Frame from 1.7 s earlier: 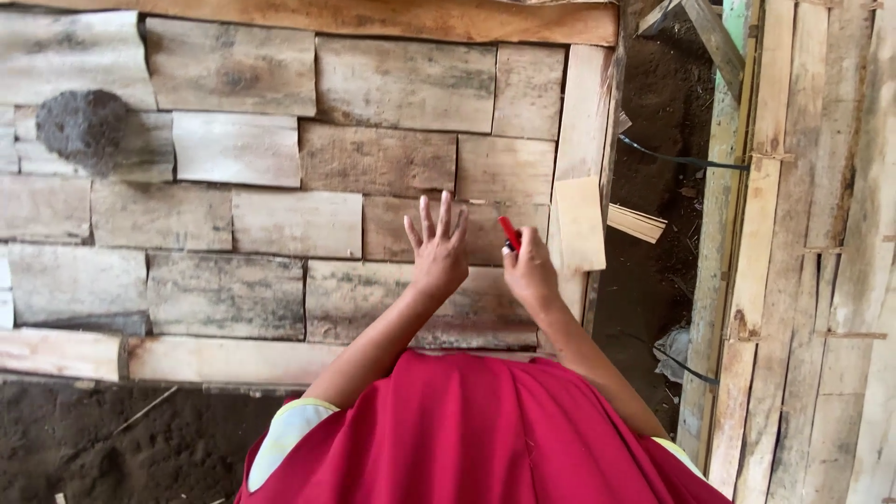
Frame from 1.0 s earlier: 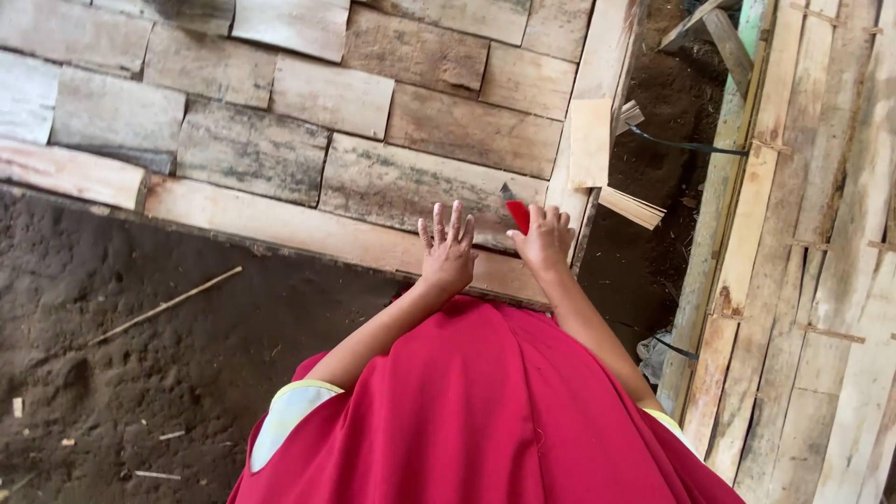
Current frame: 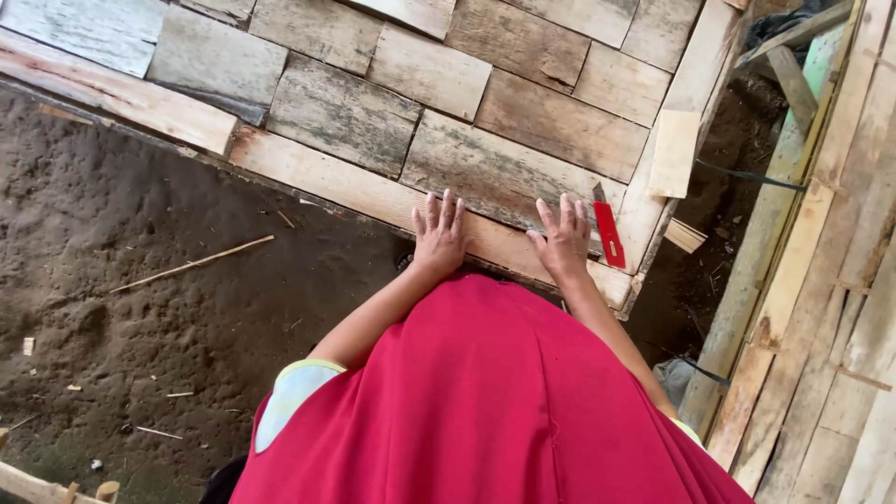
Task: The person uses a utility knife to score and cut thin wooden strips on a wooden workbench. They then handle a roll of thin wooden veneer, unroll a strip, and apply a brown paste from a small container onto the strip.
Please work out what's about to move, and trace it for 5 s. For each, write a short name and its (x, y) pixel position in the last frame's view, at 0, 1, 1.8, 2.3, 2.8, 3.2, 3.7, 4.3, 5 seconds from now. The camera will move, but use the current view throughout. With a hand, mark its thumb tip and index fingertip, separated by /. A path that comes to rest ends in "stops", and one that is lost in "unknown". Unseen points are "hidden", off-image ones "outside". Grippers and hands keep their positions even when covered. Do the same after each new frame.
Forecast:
clear plastic cup with yellow-brown contents: hidden hidden outside outside outside outside (143, 36) outside outside
left hand: (471, 243)/(461, 202) (410, 225)/(402, 185) (312, 55)/(311, 31) outside outside outside (129, 52)/(128, 50) outside outside
right hand: (528, 235)/(539, 202) (427, 190)/(430, 185) (288, 28)/(280, 15) outside outside outside (148, 20)/(138, 9) outside outside

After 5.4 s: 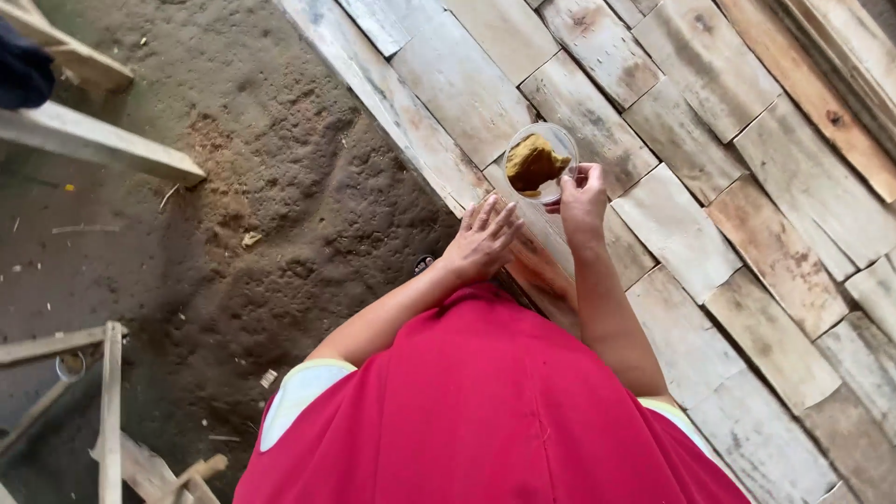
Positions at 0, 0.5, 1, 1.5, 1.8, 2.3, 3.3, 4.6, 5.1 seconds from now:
clear plastic cup with yellow-brown contents: (539, 162) (525, 143) (504, 110) outside outside outside stops
left hand: (511, 261)/(521, 224) (500, 255)/(514, 221) (458, 163)/(464, 154) outside outside outside outside outside outside
right hand: (566, 175)/(572, 169) (550, 155)/(555, 150) (530, 116)/(536, 109) outside outside outside outside outside outside

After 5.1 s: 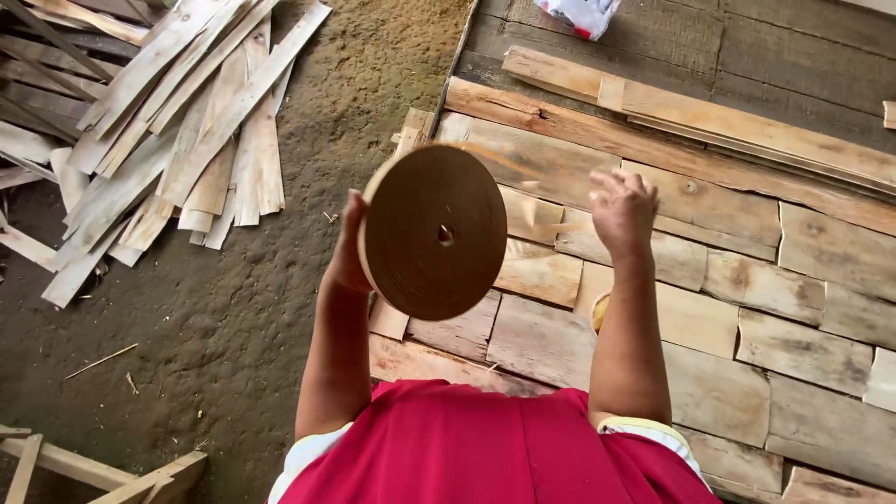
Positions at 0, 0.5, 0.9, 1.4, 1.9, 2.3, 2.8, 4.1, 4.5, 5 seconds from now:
large brown roll of veneer tape: (437, 232) (530, 260) (516, 277) (523, 300) (526, 283) (522, 275) (536, 213) (566, 197) stops
perforated strip of veneer tape: hidden hidden (624, 296) (605, 321) (605, 344) (604, 334) (706, 223) (627, 242) (670, 223) (686, 297)
left hand: (357, 191)/(423, 195) (439, 236)/(518, 244) (497, 259)/(514, 254) (554, 304)/(544, 280) (581, 316)/(566, 273) (602, 290)/(583, 256) (537, 195)/(542, 195) (562, 178)/(531, 179) (621, 219)/(654, 252) (614, 314)/(603, 330)
right hand: (594, 195)/(593, 179) (586, 232)/(584, 214) (639, 249)/(638, 237) (588, 290)/(582, 266) (615, 285)/(599, 281) (577, 261)/(578, 274) (784, 186)/(818, 195) (524, 275)/(526, 264) (697, 192)/(668, 179) (758, 267)/(733, 251)

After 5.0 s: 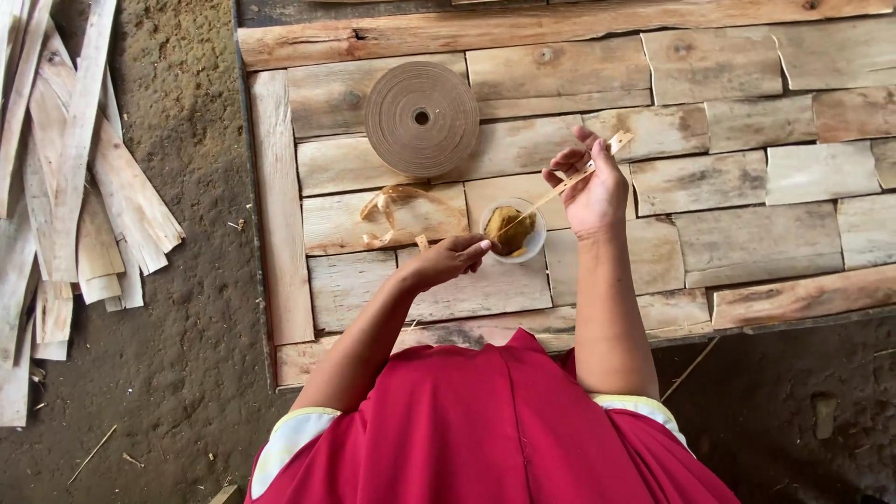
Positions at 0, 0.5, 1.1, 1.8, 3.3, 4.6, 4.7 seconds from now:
perforated strip of veneer tape: (549, 197) (589, 208) (541, 220) (452, 243) (197, 193) (263, 95) (265, 99)
left hand: (489, 243)/(487, 260) (512, 275)/(508, 248) (492, 256)/(493, 274) (424, 260)/(427, 289) (188, 198)/(204, 197) (249, 104)/(237, 58) (248, 101)/(237, 54)
right hand: (603, 139)/(577, 130) (678, 138)/(655, 131) (494, 271)/(493, 238) (499, 277)/(490, 231) (203, 251)/(225, 231) (250, 61)/(252, 83) (253, 64)/(254, 83)

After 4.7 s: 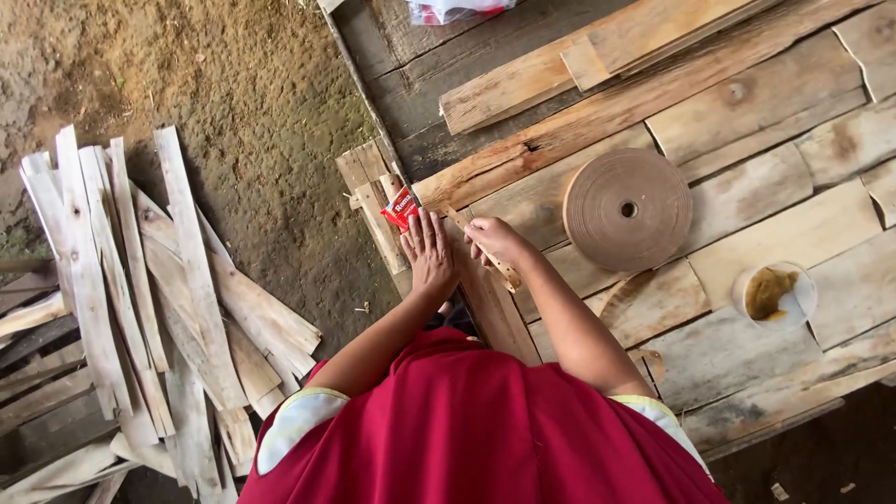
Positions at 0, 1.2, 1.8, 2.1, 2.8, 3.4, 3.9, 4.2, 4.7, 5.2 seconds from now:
perforated strip of veneer tape: (487, 252) hidden (493, 217) (481, 216) (448, 231) (445, 225) (436, 244) (434, 242) (455, 266) (453, 269)
left hand: (457, 252)/(436, 213) (458, 244)/(457, 208) (468, 208)/(475, 190) (481, 219)/(475, 194) (441, 246)/(439, 256) (442, 245)/(444, 255) (437, 243)/(438, 254) (436, 244)/(438, 250) (438, 281)/(443, 284) (427, 291)/(441, 288)
right hand: (467, 223)/(467, 238) (456, 217)/(463, 233) (503, 180)/(497, 173) (500, 179)/(493, 173) (456, 203)/(459, 199) (451, 199)/(466, 185) (410, 169)/(409, 165) (406, 166)/(405, 154) (430, 147)/(422, 141) (438, 140)/(434, 133)

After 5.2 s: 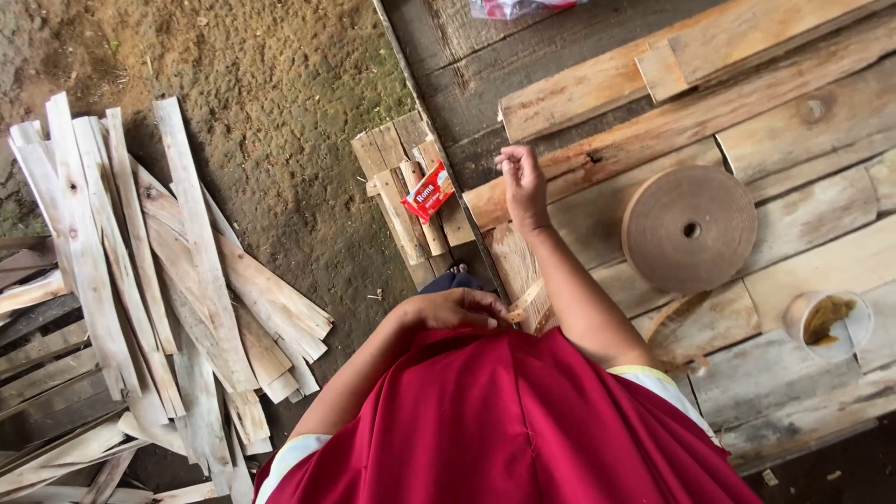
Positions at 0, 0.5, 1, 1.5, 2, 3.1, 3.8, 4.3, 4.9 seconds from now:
perforated strip of veneer tape: (524, 302) (559, 355) (604, 410) outside outside (830, 336) (829, 337) (890, 380) outside
left hand: (496, 324)/(510, 322) (535, 374)/(546, 360) (585, 429)/(586, 405) outside outside (814, 350)/(803, 325) (818, 335)/(804, 322) outside/(882, 395) (718, 503)/(756, 501)
right hand: (508, 162)/(504, 154) (497, 254)/(522, 206) (607, 421)/(595, 420) outside outside outside (835, 354)/(855, 291) (890, 388)/(888, 328) outside

